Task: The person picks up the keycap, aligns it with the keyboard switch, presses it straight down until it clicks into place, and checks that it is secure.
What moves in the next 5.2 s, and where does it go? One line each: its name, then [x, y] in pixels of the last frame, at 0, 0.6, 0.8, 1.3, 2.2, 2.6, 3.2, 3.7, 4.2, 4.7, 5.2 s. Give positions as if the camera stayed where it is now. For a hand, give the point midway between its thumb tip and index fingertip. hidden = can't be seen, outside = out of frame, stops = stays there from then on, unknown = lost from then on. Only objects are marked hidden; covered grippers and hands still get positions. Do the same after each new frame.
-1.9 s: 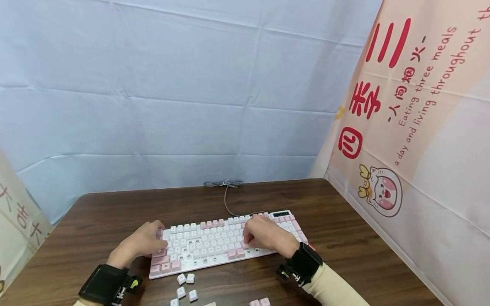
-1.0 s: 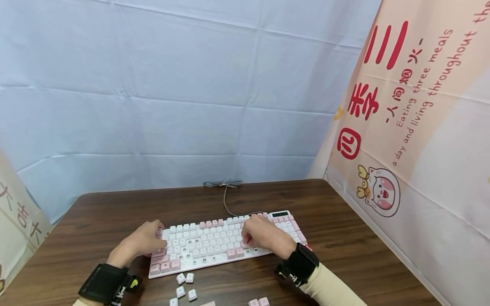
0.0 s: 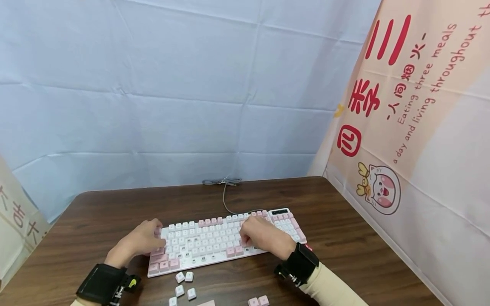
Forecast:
right hand: [254, 241] [253, 240] [253, 242] [252, 250] [252, 268] [252, 275] [253, 289] [253, 296] [254, 298] stops

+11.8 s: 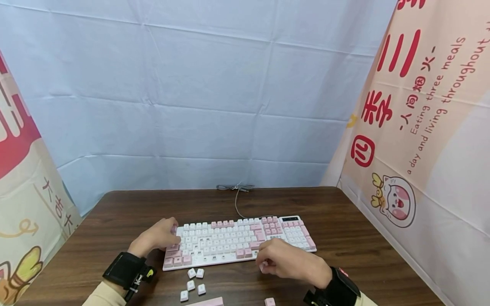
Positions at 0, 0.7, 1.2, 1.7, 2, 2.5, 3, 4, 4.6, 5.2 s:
small pink keycap: [263, 266] [265, 261] [266, 255] [267, 254] [266, 252] [266, 250] [267, 249] [263, 247] [260, 248] [257, 249]
right hand: [265, 270] [267, 265] [269, 259] [269, 258] [269, 257] [269, 255] [268, 253] [265, 251] [261, 250] [259, 249]

